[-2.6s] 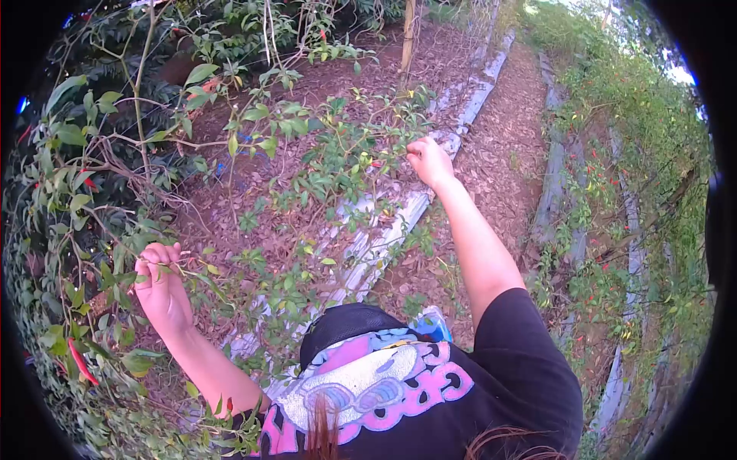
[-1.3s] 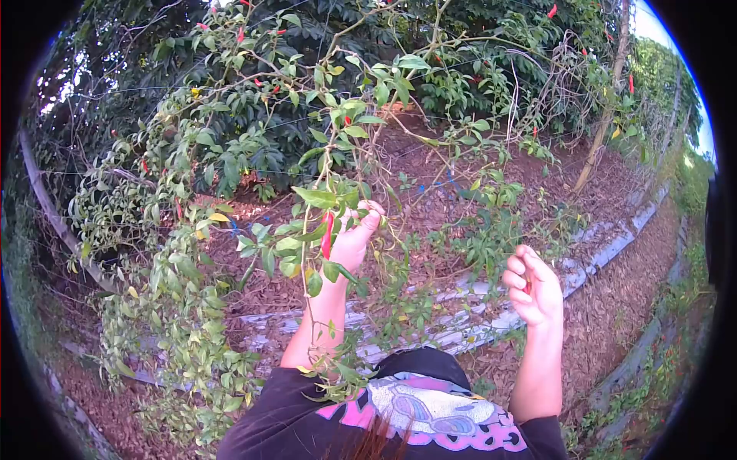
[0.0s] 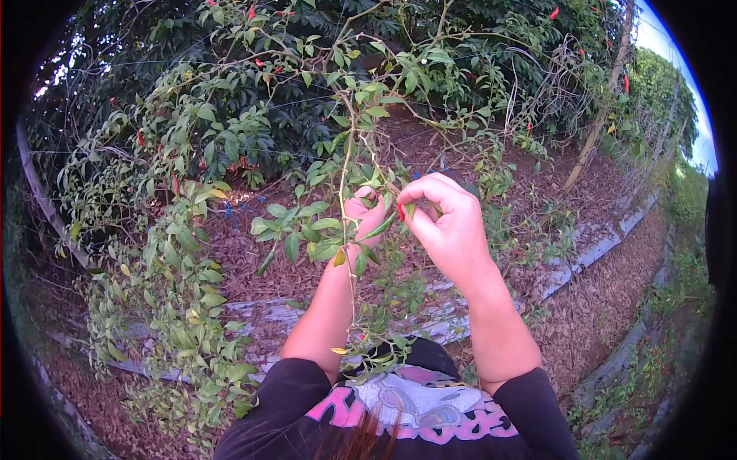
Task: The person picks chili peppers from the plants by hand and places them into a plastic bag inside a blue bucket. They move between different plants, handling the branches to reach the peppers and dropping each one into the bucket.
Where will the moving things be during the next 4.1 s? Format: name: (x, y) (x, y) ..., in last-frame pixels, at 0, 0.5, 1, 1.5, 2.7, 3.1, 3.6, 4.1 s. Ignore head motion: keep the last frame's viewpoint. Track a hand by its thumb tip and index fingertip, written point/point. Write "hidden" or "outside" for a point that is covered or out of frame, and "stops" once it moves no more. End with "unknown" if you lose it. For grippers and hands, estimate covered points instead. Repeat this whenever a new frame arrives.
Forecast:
bunch of red chili peppers: hidden hidden hidden hidden hidden hidden (389, 124) (421, 152)
drooping leafy chili branch: (349, 213) (351, 208) (353, 205) (345, 204) (347, 213) (324, 210) (319, 211) (332, 205)
left hand: (396, 196)/(394, 188) (394, 194)/(396, 191) (394, 194)/(398, 196) (389, 198)/(394, 201) (380, 204)/(382, 202) (354, 222)/(355, 221) (355, 223)/(351, 223) (371, 222)/(372, 222)
right hand: (414, 209)/(411, 201) (415, 184)/(417, 174) (426, 159)/(436, 153) (419, 154)/(425, 146) (409, 186)/(403, 182) (384, 117)/(379, 121) (392, 106)/(388, 107) (406, 121)/(397, 116)

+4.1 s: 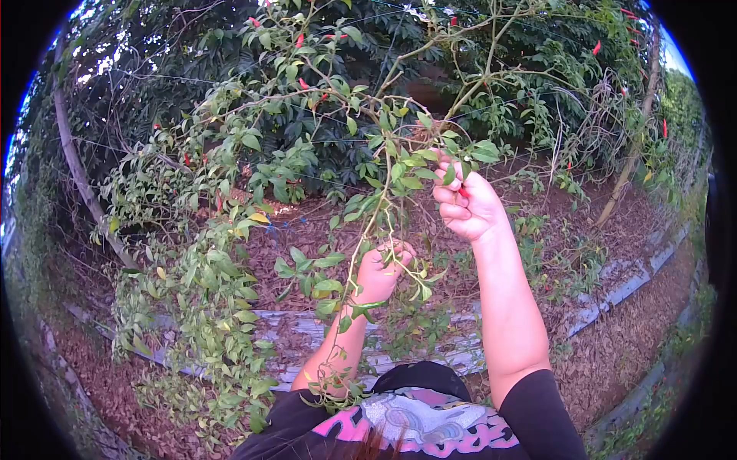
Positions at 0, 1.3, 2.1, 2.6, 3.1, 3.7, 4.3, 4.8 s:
bunch of red chili peppers: (463, 193) hidden hidden hidden hidden hidden hidden (353, 239)
left hand: (410, 255)/(411, 255) (302, 213)/(308, 205) (329, 115)/(333, 110) (334, 138)/(341, 136) (360, 165)/(358, 156) (384, 195)/(381, 189) (389, 196)/(391, 188) (415, 201)/(415, 185)
right hand: (451, 161)/(443, 157) (471, 349)/(467, 347) (478, 388)/(479, 400) (449, 393)/(446, 392) (437, 375)/(432, 375) (373, 199)/(369, 186) (388, 216)/(390, 210) (345, 207)/(341, 217)

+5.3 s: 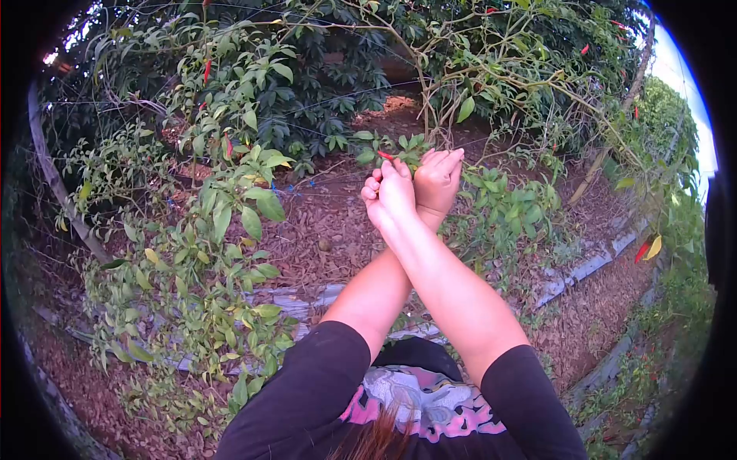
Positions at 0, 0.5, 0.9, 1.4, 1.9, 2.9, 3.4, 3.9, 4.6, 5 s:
bunch of red chili peppers: (402, 201) (404, 204) (450, 208) (462, 210) (442, 215) (432, 264) (491, 235) hidden hidden hidden
red chili pepper: (385, 155) (398, 192) hidden hidden hidden hidden hidden hidden hidden hidden
red chili pepper: outside outside outside outside outside outside outside outside (463, 40) (470, 50)
long forked chili branch: (351, 26) (351, 26) (351, 26) (351, 26) (351, 26) (351, 26) (355, 25) (353, 20) (407, 29) (402, 42)
left hand: (460, 160)/(462, 152) (433, 187)/(427, 168) (431, 171)/(437, 168) (446, 177)/(452, 171) (450, 183)/(454, 184) (364, 24)/(345, 31) (368, 15)/(359, 7) (368, 24)/(369, 17) (399, 41)/(399, 38) (409, 53)/(407, 43)
right hand: (385, 160)/(388, 162) (405, 174)/(402, 186) (448, 186)/(446, 198) (460, 185)/(457, 198) (448, 195)/(443, 198) (424, 235)/(420, 244) (500, 158)/(485, 191) outside (425, 50)/(428, 41) (428, 53)/(433, 45)

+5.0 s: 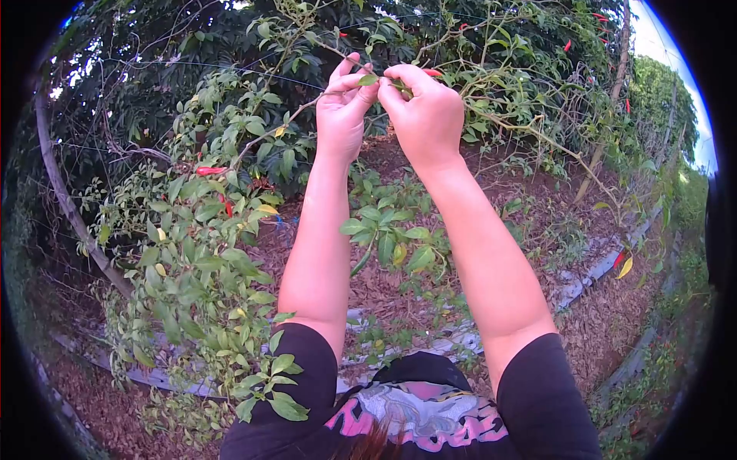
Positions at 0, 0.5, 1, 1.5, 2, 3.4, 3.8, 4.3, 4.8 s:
bunch of red chili peppers: hidden hidden hidden hidden (452, 141) hidden (388, 86) (444, 160) (464, 271)
long forked chili branch: (342, 91) (333, 95) (342, 89) (335, 94) (329, 77) (327, 83) (327, 80) (296, 81) (277, 76)
left hand: (374, 87)/(371, 78) (381, 84)/(376, 79) (385, 82)/(380, 78) (365, 82)/(368, 85) (335, 49)/(335, 39) (353, 61)/(357, 53) (359, 63)/(356, 56) (320, 64)/(314, 56) (300, 67)/(281, 53)
right hand: (388, 85)/(393, 76) (394, 87)/(397, 80) (399, 77)/(399, 70) (406, 72)/(400, 71) (456, 98)/(445, 110) (378, 64)/(387, 67) (378, 66)/(382, 79) (429, 129)/(418, 141) (457, 245)/(441, 254)

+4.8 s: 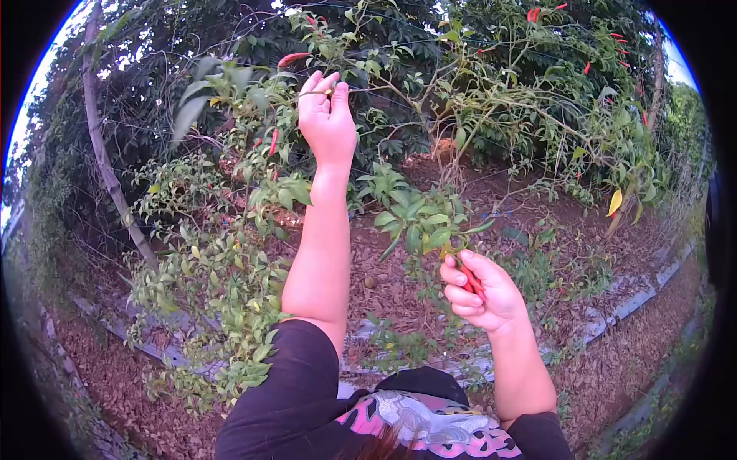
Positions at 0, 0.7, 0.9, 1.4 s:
bunch of red chili peppers: (470, 279) (498, 211) (448, 209) (456, 203)
long forked chili branch: (322, 92) (394, 155) (391, 159) (388, 154)
left hand: (342, 86)/(326, 72) (413, 201)/(426, 187) (403, 202)/(419, 192) (417, 211)/(410, 202)
right hand: (466, 255)/(450, 261) (466, 212)/(467, 196) (440, 214)/(443, 203) (445, 207)/(445, 196)

